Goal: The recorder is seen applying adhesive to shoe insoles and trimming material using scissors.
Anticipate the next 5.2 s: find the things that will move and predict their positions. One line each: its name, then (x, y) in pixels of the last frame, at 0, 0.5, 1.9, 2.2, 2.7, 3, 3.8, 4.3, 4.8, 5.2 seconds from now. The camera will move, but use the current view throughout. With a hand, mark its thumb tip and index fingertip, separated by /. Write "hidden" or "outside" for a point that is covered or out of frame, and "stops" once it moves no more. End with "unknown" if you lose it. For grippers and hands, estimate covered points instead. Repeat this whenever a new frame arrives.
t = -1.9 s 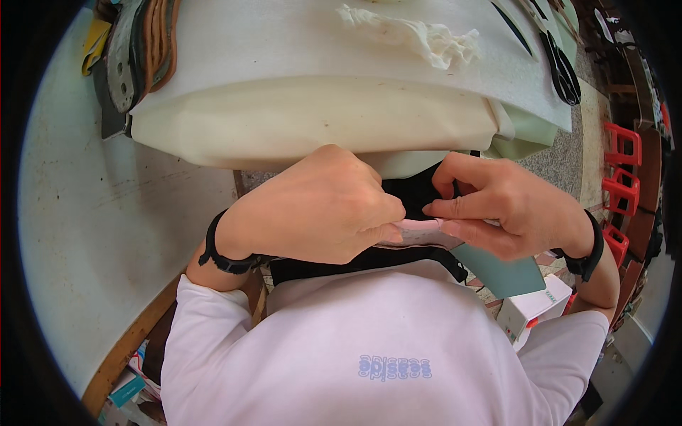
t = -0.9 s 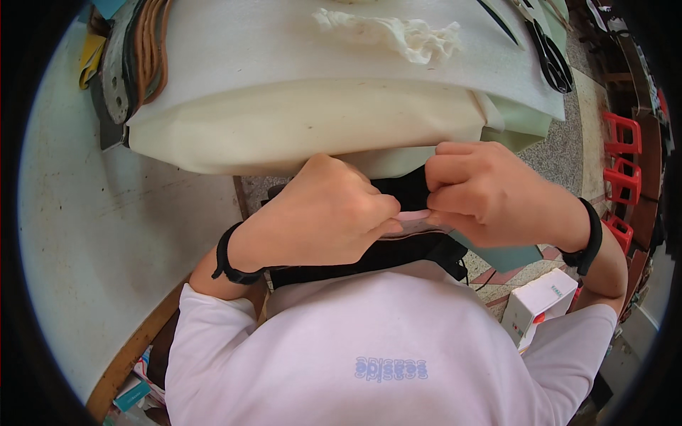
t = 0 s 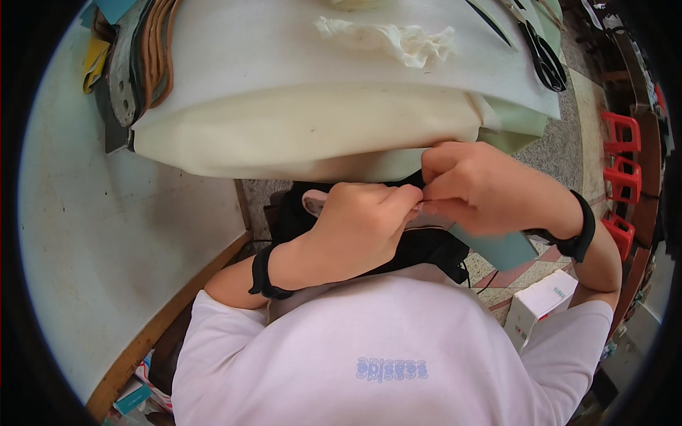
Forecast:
pink-edged insole with teal toe: (424, 218) (434, 210) (430, 218) (430, 215) (431, 205) (431, 203) (430, 217) (435, 209) (411, 170) (418, 161)
pink edging strip: (447, 196) (477, 168) (453, 191) (457, 187) (449, 179) (447, 177) (444, 196) (500, 172) (447, 66) (480, 67)
left hand: (407, 212)/(413, 202) (388, 208)/(409, 190) (379, 211)/(419, 193) (379, 209)/(419, 190) (389, 203)/(412, 180) (420, 189)/(427, 173) (429, 203)/(438, 196) (416, 178)/(439, 171) (382, 138)/(388, 125) (386, 144)/(404, 117)
right hand: (437, 208)/(449, 204) (488, 176)/(467, 165) (493, 190)/(483, 182) (496, 198)/(487, 185) (493, 198)/(487, 186) (488, 196)/(469, 181) (482, 210)/(463, 199) (522, 166)/(494, 155) (465, 176)/(453, 165) (468, 164)/(459, 158)

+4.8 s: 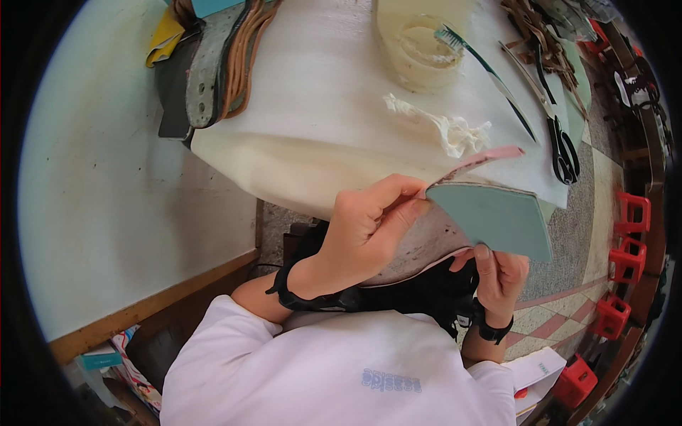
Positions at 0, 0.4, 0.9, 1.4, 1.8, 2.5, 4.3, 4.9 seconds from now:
pink-edged insole with teal toe: (432, 236) (439, 231) (440, 233) (466, 218) (476, 207) (409, 133) (518, 264) (524, 236)
black-handled scissors: (553, 119) (553, 119) (553, 119) (553, 119) (553, 119) (548, 120) (526, 221) (521, 205)
pink edging strip: (480, 159) (503, 165) (496, 150) (502, 134) (484, 114) (438, 62) (562, 200) hidden
left hand: (416, 207)/(423, 197) (418, 213)/(437, 194) (416, 215)/(430, 194) (442, 198)/(456, 168) (460, 179)/(463, 176) (433, 101)/(481, 139) (512, 230)/(518, 220) (536, 197)/(537, 184)
right hand: (473, 249)/(465, 238) (478, 239)/(472, 233) (478, 242)/(473, 236) (493, 234)/(490, 229) (501, 246)/(509, 218) (559, 170)/(565, 155) (553, 309)/(527, 276) (571, 286)/(536, 271)

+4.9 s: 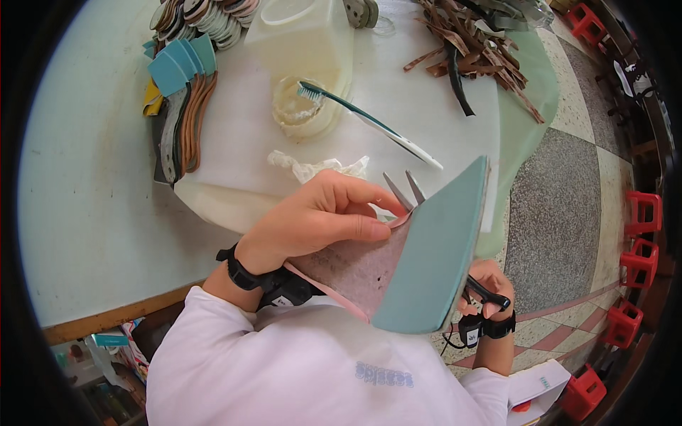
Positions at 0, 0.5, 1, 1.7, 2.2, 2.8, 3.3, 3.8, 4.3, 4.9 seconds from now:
pink-edged insole with teal toe: (373, 266) (361, 229) (214, 192) (215, 183) (228, 205) (228, 210) (232, 205) (243, 206) (239, 206) (237, 209)
black-handled scissors: (432, 229) (489, 192) (459, 133) (466, 133) stops
left hand: (388, 229)/(406, 214) (364, 181)/(383, 162) (201, 179)/(277, 156) (221, 185)/(279, 183) (238, 196)/(272, 199) (239, 214)/(280, 221) (258, 214)/(290, 207) (254, 215)/(293, 210) (269, 214)/(284, 199) (281, 236)/(286, 207)
right hand: (492, 319)/(455, 297) (475, 253)/(481, 230) (436, 185)/(429, 154) (309, 196)/(294, 175) (269, 196)/(276, 195) (287, 214)/(287, 217) (292, 218)/(294, 225) (301, 224)/(305, 224) (293, 221)/(294, 223) (298, 225)/(290, 226)

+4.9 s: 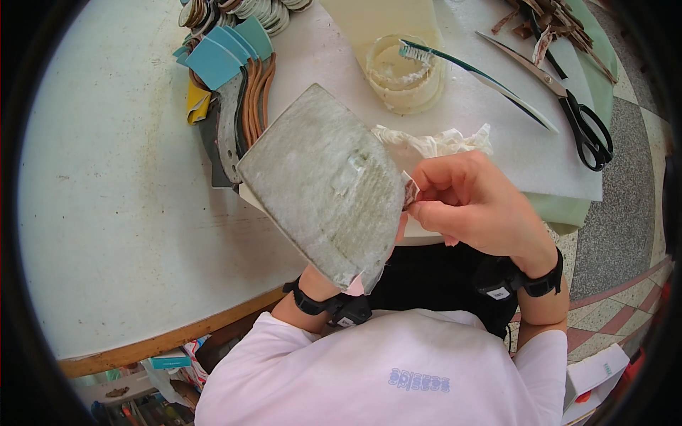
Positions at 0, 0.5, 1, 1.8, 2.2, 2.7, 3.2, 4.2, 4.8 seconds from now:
pink-edged insole with teal toe: (336, 202) (339, 203) (335, 203) (424, 249) (438, 230) (418, 226) (407, 215) (424, 216) (429, 210)
left hand: (395, 229)/(396, 195) (406, 225)/(410, 198) (392, 224)/(383, 187) (416, 208)/(428, 206) (411, 197)/(421, 194) (392, 196)/(414, 189) (385, 194)/(396, 172) (406, 223)/(407, 154) (388, 246)/(398, 187)
right hand: (422, 213)/(410, 216) (437, 216)/(441, 216) (426, 209)/(406, 188) (458, 221)/(425, 159) (449, 261)/(488, 153) (460, 245)/(436, 158) (448, 215)/(435, 162) (467, 190)/(464, 160) (491, 187)/(477, 155)

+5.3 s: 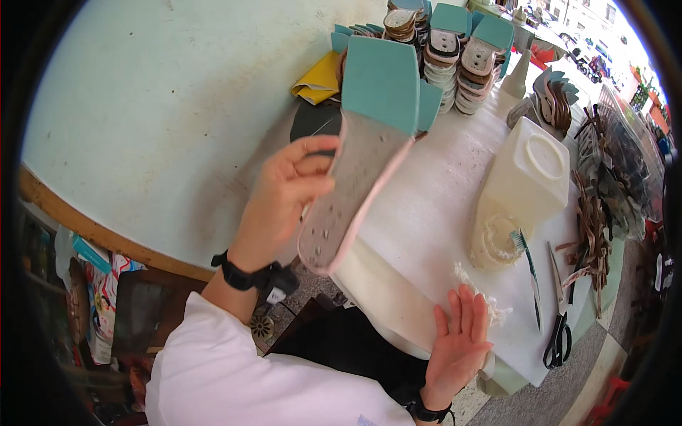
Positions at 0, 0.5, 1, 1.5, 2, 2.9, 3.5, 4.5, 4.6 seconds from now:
pink-edged insole with teal toe: (364, 154) (365, 137) (365, 129) stops
gray insole with blue toe: hidden hidden hidden hidden (554, 115) (534, 120) (540, 120) (550, 117) (547, 126)
gray insole with teal toe: hidden hidden hidden hidden (543, 109) (523, 124) (530, 131) (541, 131) (537, 142)
left hand: (332, 190)/(341, 146) (341, 147)/(332, 109) (366, 221)/(348, 148) (379, 285)/(377, 262) (403, 285)/(408, 266) (402, 297)/(402, 287) stops
right hand: (496, 345)/(481, 293) (476, 337)/(469, 296) (474, 333)/(466, 297) (443, 326)/(445, 301) (528, 333)/(530, 313) (551, 177)/(549, 177) (564, 165)/(572, 160) (566, 167)/(572, 168) (562, 173)/(568, 173)

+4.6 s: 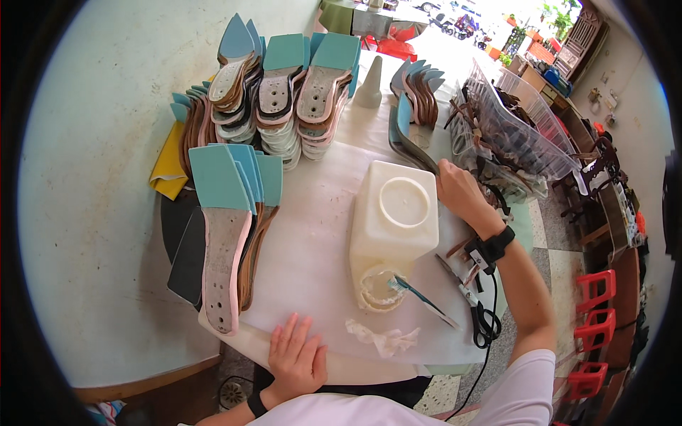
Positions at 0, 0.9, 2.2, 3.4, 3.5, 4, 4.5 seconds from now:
gray insole with blue toe: (410, 144) (408, 145) (455, 147) (468, 338) (472, 337) (480, 332) (469, 332)
gray insole with teal toe: (405, 150) (400, 154) (405, 136) stops
right hand: (439, 176)/(445, 173) (431, 178)/(444, 160) (477, 175)/(483, 146) (454, 348)/(475, 332) (456, 345)/(477, 330) (458, 342)/(477, 326) (448, 344)/(474, 328)

